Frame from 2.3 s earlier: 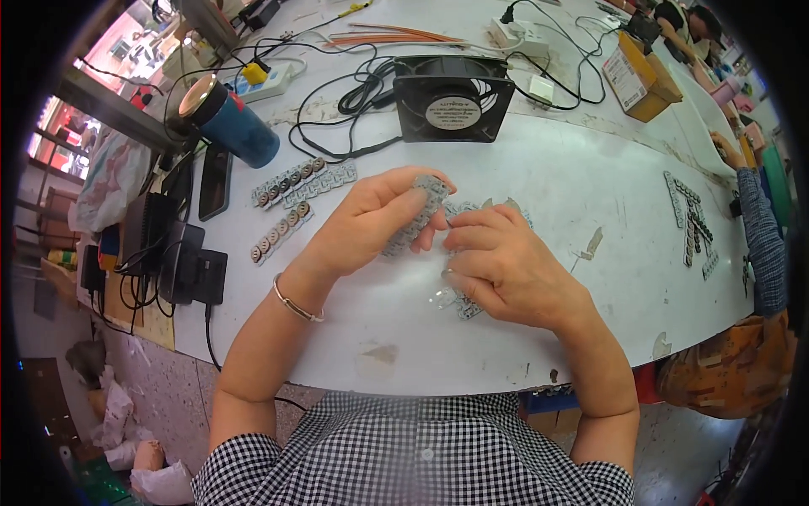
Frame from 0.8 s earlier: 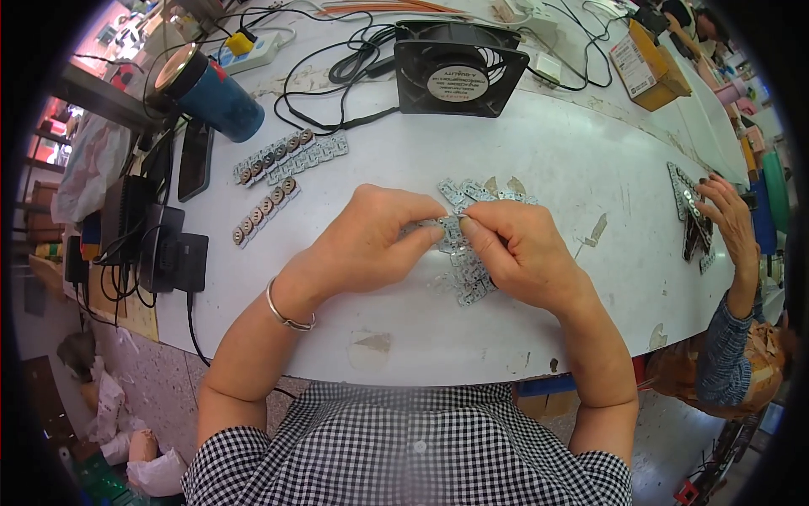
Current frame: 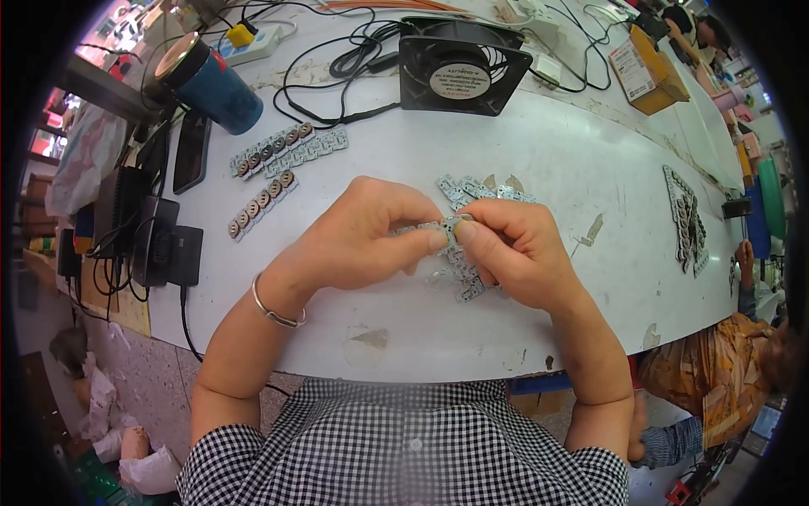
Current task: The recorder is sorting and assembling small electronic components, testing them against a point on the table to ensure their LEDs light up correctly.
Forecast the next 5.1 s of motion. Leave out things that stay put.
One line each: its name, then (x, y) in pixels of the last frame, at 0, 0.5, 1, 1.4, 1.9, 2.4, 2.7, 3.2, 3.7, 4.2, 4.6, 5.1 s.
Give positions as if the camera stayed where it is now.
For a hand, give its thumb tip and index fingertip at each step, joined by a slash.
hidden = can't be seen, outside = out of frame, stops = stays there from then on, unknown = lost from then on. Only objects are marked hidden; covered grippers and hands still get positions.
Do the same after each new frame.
strip of small circuit boards: (425, 229) hidden hidden hidden hidden hidden hidden hidden hidden (487, 178) (482, 188) (481, 189)
silver coin cell battery: (459, 224) (480, 195) (474, 198) (474, 191) (475, 165) (482, 166) (517, 160) (510, 162) (502, 171) (502, 170) (500, 183) (512, 185)
small LED circuit board: (447, 230) (464, 193) (462, 196) (462, 193) (461, 168) (470, 167) (503, 161) (497, 165) (495, 175) hidden hidden hidden
left hand: (438, 243)/(434, 245) (431, 208)/(447, 181) (429, 209)/(447, 183) (428, 197)/(443, 184) (431, 177)/(441, 163) (436, 189)/(446, 150) (462, 196)/(475, 149) (468, 205)/(487, 159) (482, 181)/(487, 166) (489, 200)/(532, 124) (487, 205)/(537, 147) (472, 209)/(473, 210)
right hand: (462, 229)/(460, 243) (476, 204)/(464, 207) (472, 209)/(464, 211) (472, 201)/(464, 201) (471, 177)/(463, 179) (480, 173)/(476, 166) (510, 166)/(504, 161) (509, 170)/(497, 167) (511, 180)/(506, 187) (509, 182)/(500, 181) (503, 197)/(500, 203) (510, 194)/(498, 203)

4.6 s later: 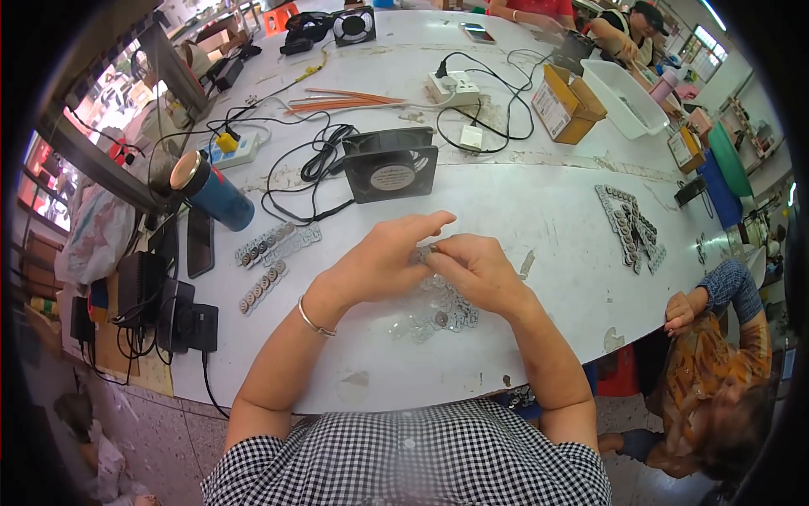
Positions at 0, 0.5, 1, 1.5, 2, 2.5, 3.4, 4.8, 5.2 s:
silver coin cell battery: (434, 249) (438, 250) (450, 230) (444, 233) (442, 232) (434, 210) (441, 242) (428, 241) (433, 240)
small LED circuit board: hidden (430, 255) (442, 234) (435, 237) (434, 234) (425, 211) (435, 247) hidden hidden
left hand: (426, 267)/(454, 216) (412, 273)/(416, 273) (418, 240)/(427, 218) (417, 244)/(426, 226) (417, 238)/(425, 224) (408, 223)/(414, 206) (427, 248)/(431, 236) (428, 264)/(448, 215) (410, 253)/(417, 254)
right hand: (436, 259)/(437, 264) (437, 257)/(432, 264) (449, 236)/(448, 238) (444, 240)/(444, 242) (443, 238)/(444, 240) (432, 217)/(433, 217) (445, 244)/(446, 254) (433, 250)/(439, 260) (434, 243)/(436, 262)

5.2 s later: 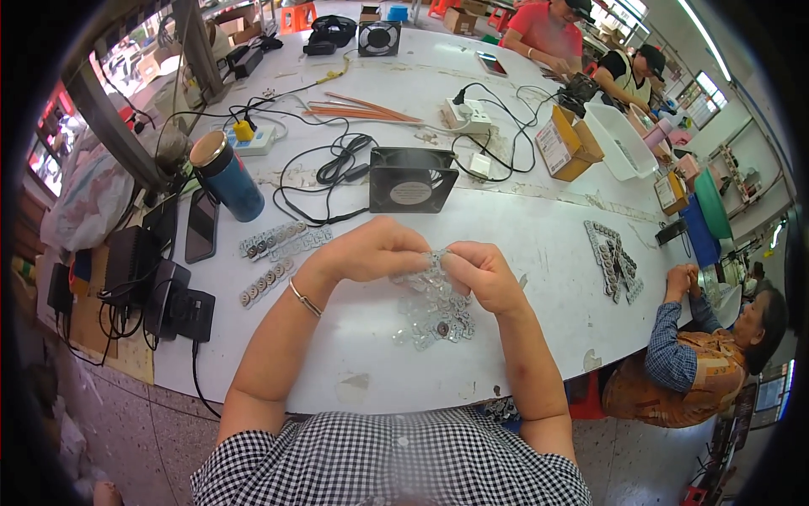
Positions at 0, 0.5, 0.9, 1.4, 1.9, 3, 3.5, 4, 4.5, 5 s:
strip of small circuit boards: (423, 263) hidden hidden hidden hidden hidden (423, 263) (422, 252) (418, 243) hidden
silver coin cell battery: (444, 256) (450, 242) (447, 243) (445, 242) (443, 236) (453, 244) (432, 253) (447, 249) stops
small LED circuit board: (436, 261) (442, 244) (439, 245) (437, 245) (435, 237) hidden hidden hidden hidden hidden
left hand: (422, 264)/(426, 266) (421, 238)/(435, 223) (421, 252)/(435, 235) (418, 251)/(432, 235) (418, 242)/(430, 229) (421, 266)/(442, 239) (423, 269)/(456, 224) (423, 264)/(433, 248) (420, 252)/(429, 251) (416, 246)/(421, 247)
right hand: (445, 258)/(444, 276) (451, 247)/(454, 257) (447, 249)/(445, 250) (445, 248)/(443, 248) (443, 242)/(443, 244) (457, 249)/(451, 248) (435, 259)/(434, 269) (446, 257)/(450, 263) (454, 248)/(447, 256) (450, 250)/(448, 254)

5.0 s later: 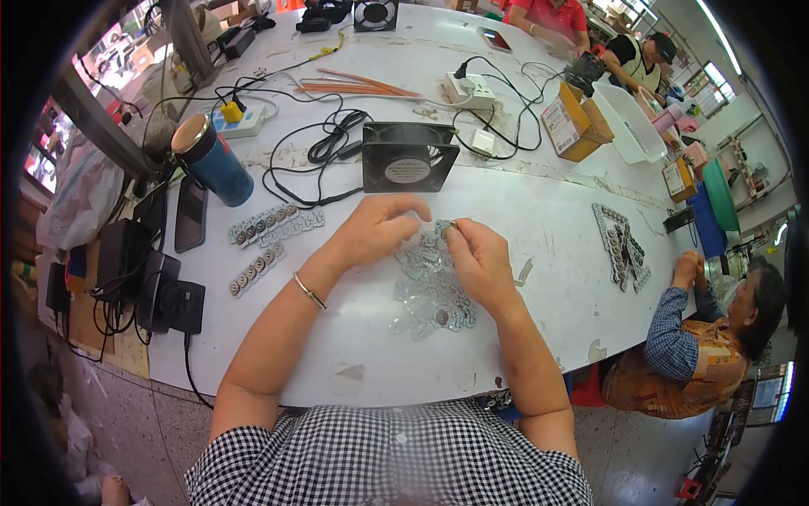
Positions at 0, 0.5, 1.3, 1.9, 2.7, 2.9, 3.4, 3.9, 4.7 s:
silver coin cell battery: (450, 226) (452, 225) (448, 223) (445, 216) (438, 198) (440, 199) (446, 208) (434, 220) (441, 219)
small LED circuit board: (442, 230) (441, 227) (438, 227) (436, 218) (430, 201) (431, 202) (438, 210) hidden hidden
left hand: (413, 228)/(418, 229) (420, 232)/(435, 214) (419, 231)/(431, 216) (415, 221)/(427, 207) (415, 209)/(421, 190) (413, 209)/(421, 191) (421, 221)/(426, 209) (405, 237)/(436, 195) (427, 231)/(428, 232)
right hand: (449, 232)/(448, 236) (451, 232)/(449, 237) (445, 229)/(443, 230) (443, 221)/(441, 219) (438, 202)/(440, 214) (439, 202)/(440, 215) (444, 212)/(440, 225) (441, 225)/(434, 226) (445, 224)/(446, 231)

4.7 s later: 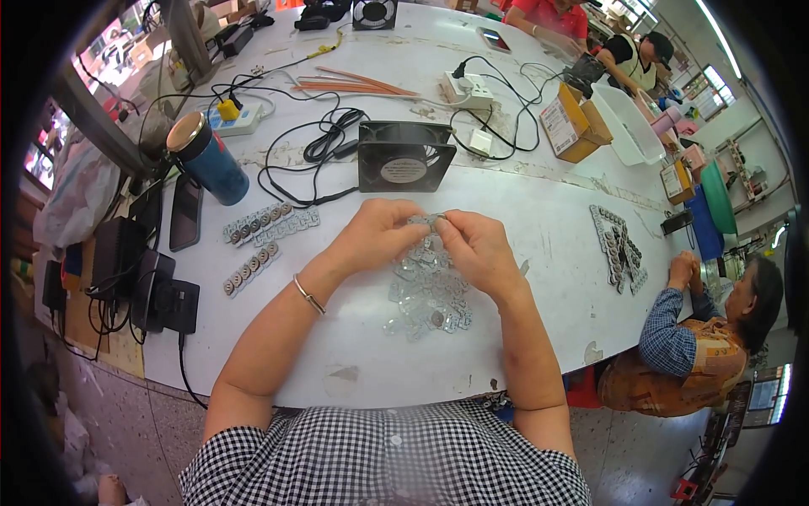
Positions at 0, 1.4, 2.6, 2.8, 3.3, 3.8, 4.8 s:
left hand: (423, 231)/(424, 232) (419, 224)/(430, 203) (420, 221)/(421, 214) (421, 222)/(422, 216) (407, 223)/(431, 197) (411, 237)/(445, 200) (404, 237)/(440, 197)
right hand: (441, 225)/(442, 232) (445, 218)/(447, 227) (442, 213)/(439, 221) (442, 214)/(438, 222) (443, 217)/(438, 220) (433, 225)/(429, 236) (426, 230)/(429, 243)

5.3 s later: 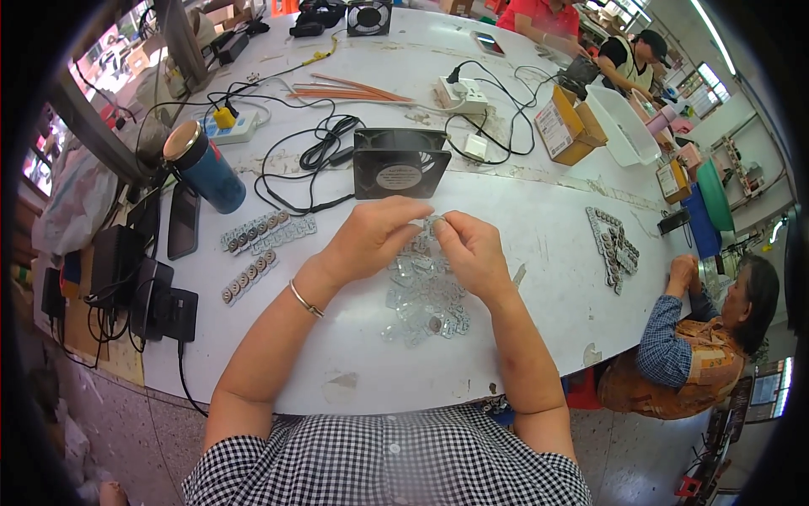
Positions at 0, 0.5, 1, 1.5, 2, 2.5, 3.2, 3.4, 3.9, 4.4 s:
silver coin cell battery: (437, 220) (437, 221) (437, 217) (440, 217) (441, 217) (441, 215) (439, 220) (439, 220) (438, 221) (429, 205)
small LED circuit board: (430, 225) (428, 226) (429, 218) (431, 220) (432, 220) (432, 218) (430, 223) (430, 224) (430, 223) (420, 207)
left hand: (411, 230)/(427, 209) (412, 230)/(424, 214) (413, 224)/(419, 207) (413, 225)/(418, 213) (414, 226)/(418, 218) (412, 226)/(418, 218) (411, 229)/(424, 211) (410, 229)/(424, 210) (412, 225)/(422, 210) (403, 212)/(409, 197)
right hand: (438, 225)/(438, 237) (436, 227)/(437, 234) (437, 221)/(434, 220) (437, 220)/(436, 221) (437, 220)/(435, 231) (439, 216)/(436, 229) (437, 223)/(435, 233) (437, 224)/(434, 233) (436, 222)/(436, 231) (429, 207)/(430, 218)

